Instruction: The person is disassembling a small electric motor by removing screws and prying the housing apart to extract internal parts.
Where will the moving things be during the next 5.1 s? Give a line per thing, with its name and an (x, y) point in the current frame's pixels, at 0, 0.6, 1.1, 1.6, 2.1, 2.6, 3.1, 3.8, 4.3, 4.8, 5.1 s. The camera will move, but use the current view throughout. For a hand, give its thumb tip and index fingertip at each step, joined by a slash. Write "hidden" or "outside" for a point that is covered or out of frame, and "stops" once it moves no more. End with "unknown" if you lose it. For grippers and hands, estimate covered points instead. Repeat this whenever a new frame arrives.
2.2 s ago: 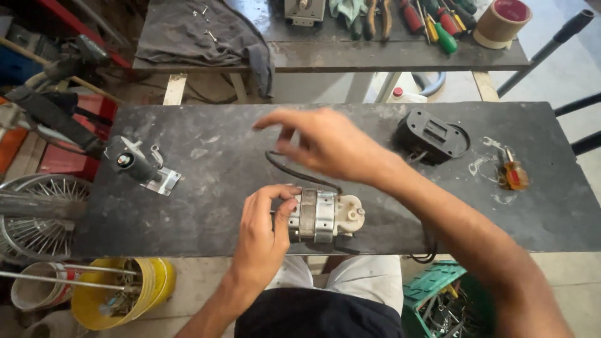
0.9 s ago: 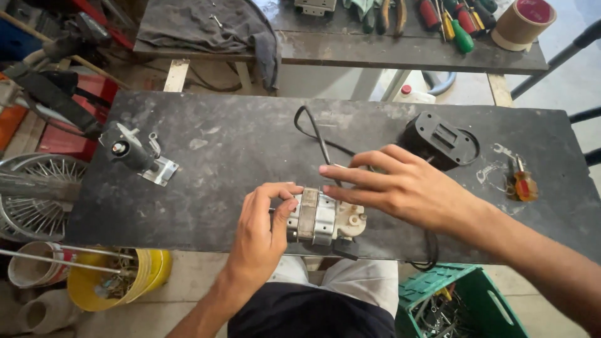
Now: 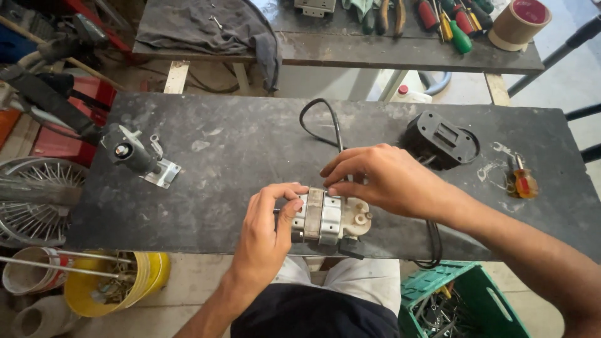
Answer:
thin silver bolt: hidden (346, 175) (328, 210) (331, 241) (333, 268) (335, 292) (335, 289) (332, 287) (333, 284) (334, 287) (342, 288)
left hand: (296, 203)/(296, 201) (295, 207)/(293, 204) (308, 212)/(324, 210) outside (339, 272)/(345, 260) (333, 300)/(332, 281) (327, 290)/(328, 274) (324, 288)/(324, 269) (326, 288)/(329, 266) (330, 287)/(333, 268) (337, 290)/(334, 264)
right hand: (329, 192)/(328, 189) (357, 186)/(356, 181) (329, 214)/(329, 223) (402, 249)/(399, 243) (349, 289)/(350, 263) (345, 300)/(347, 281) (346, 300)/(361, 297) (341, 302)/(348, 306) (343, 296)/(346, 299) (344, 288)/(358, 285) (354, 276)/(362, 274)

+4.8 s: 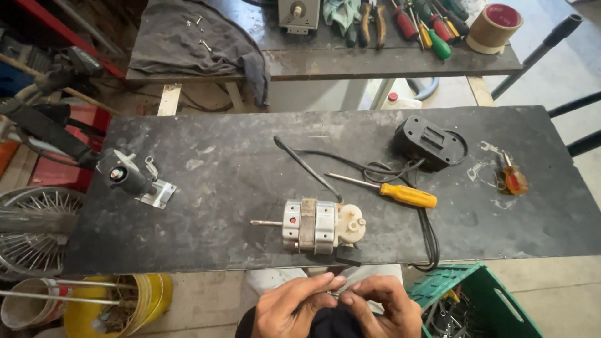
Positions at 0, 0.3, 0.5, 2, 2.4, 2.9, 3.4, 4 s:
thin silver bolt: (335, 295) (343, 296) (348, 291) (348, 312) (347, 316) (345, 322) (341, 315) hidden
left hand: (329, 294)/(332, 275) (337, 298)/(333, 271) (338, 294)/(333, 269) (346, 319)/(346, 311) (338, 324)/(343, 321) (342, 321)/(342, 316) (336, 310)/(337, 302) (219, 122)/(225, 126)
right hand: (346, 296)/(359, 291) (356, 282)/(363, 280) (356, 276)/(358, 275) (356, 297)/(351, 306) (353, 308)/(362, 321) (349, 312)/(354, 320) (352, 311)/(351, 312) (423, 220)/(399, 238)

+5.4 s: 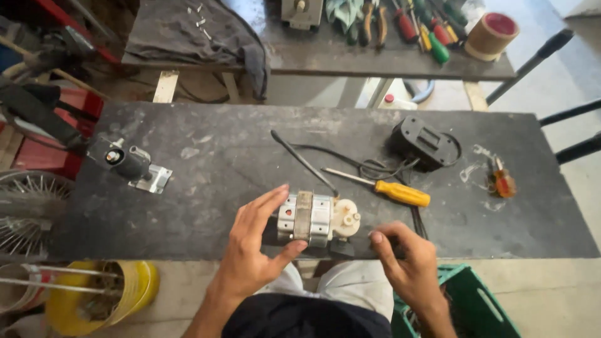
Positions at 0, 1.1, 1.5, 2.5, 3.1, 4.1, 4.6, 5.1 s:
small silver electric motor with cream gearbox: (313, 218) (306, 206) stops
long yellow-handled screwdriver: (381, 187) (385, 317) (353, 300) (352, 298) (364, 294) (366, 276) (374, 277) (372, 283)
left hand: (304, 244)/(285, 194) (287, 225)/(284, 183) (310, 257)/(283, 187) (308, 256)/(282, 184) (308, 261)/(290, 192) (317, 187)/(325, 188) (312, 190)/(322, 191) (312, 189)/(323, 191)
right hand: (375, 237)/(375, 240) outside/(403, 322) (373, 336)/(368, 306) outside/(362, 306) (377, 311)/(364, 283) (375, 302)/(356, 268) (371, 289)/(371, 275) (359, 309)/(378, 267)

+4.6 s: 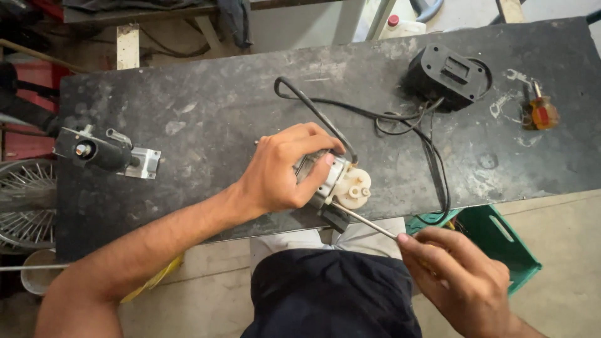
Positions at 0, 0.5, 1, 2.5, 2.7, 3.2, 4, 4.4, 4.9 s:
long yellow-handled screwdriver: (406, 242) (404, 249) (449, 225) (433, 205) (435, 201) (434, 205) (431, 201) (440, 192) (438, 197)
right hand: (401, 252)/(401, 239) (391, 273)/(408, 230) (451, 245)/(456, 217) (440, 217)/(431, 192) (438, 214)/(437, 194) (432, 222)/(435, 203) (430, 221)/(429, 194) (439, 202)/(440, 190) (427, 221)/(440, 180)

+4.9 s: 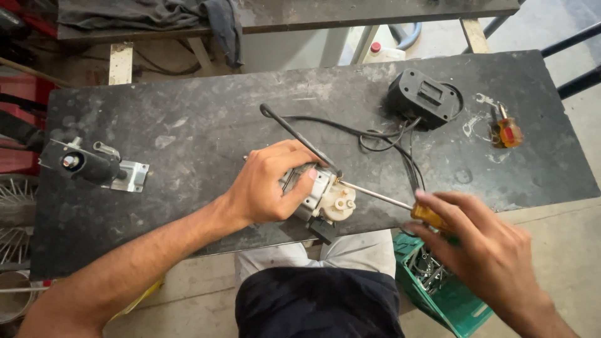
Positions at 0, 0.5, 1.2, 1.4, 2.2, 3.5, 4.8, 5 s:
small silver electric motor with cream gearbox: (314, 192) (318, 191) (300, 195) (295, 170) (340, 164) (330, 172) stops
long yellow-handled screwdriver: (417, 210) (437, 212) (417, 234) (415, 221) (461, 227) (397, 239) (395, 230) (395, 234)
black power cord: (265, 108) (270, 108) (265, 94) (265, 75) (333, 77) (321, 87) stops
left hand: (312, 171)/(319, 169) (337, 235)/(324, 163) (317, 190)/(316, 181) (321, 159)/(304, 167) (382, 91)/(343, 142) (319, 206)/(349, 152) (326, 201)/(348, 152) (331, 199)/(349, 153)
right hand: (408, 234)/(418, 194) (438, 222)/(443, 204) (418, 251)/(430, 234) (425, 243)/(451, 231) (481, 245)/(505, 250) (414, 253)/(412, 246) (417, 237)/(413, 234) (421, 241)/(408, 236)

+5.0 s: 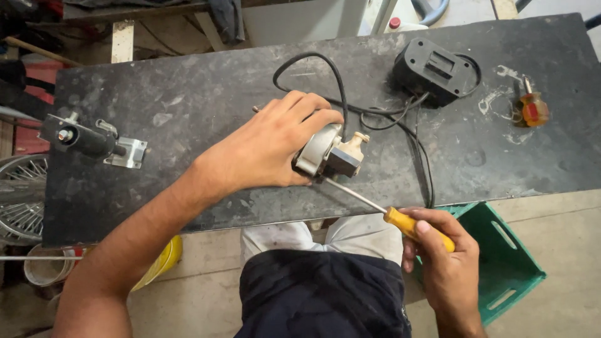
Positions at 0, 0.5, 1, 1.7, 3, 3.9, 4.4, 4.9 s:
long yellow-handled screwdriver: (392, 215) (393, 214) (391, 218) (394, 211) (399, 205) (396, 211) stops
left hand: (321, 176)/(339, 126) (318, 178)/(337, 127) (317, 176)/(337, 127) (316, 186)/(344, 123) (317, 184)/(345, 120) (320, 184)/(344, 122) (314, 192)/(340, 99) (384, 198)/(389, 202)
right hand: (418, 222)/(406, 217) (420, 221)/(411, 218) (412, 232)/(407, 218) (391, 225)/(385, 207) (397, 222)/(403, 199) (391, 224)/(397, 203) (396, 220)/(392, 213) (409, 229)/(405, 217)

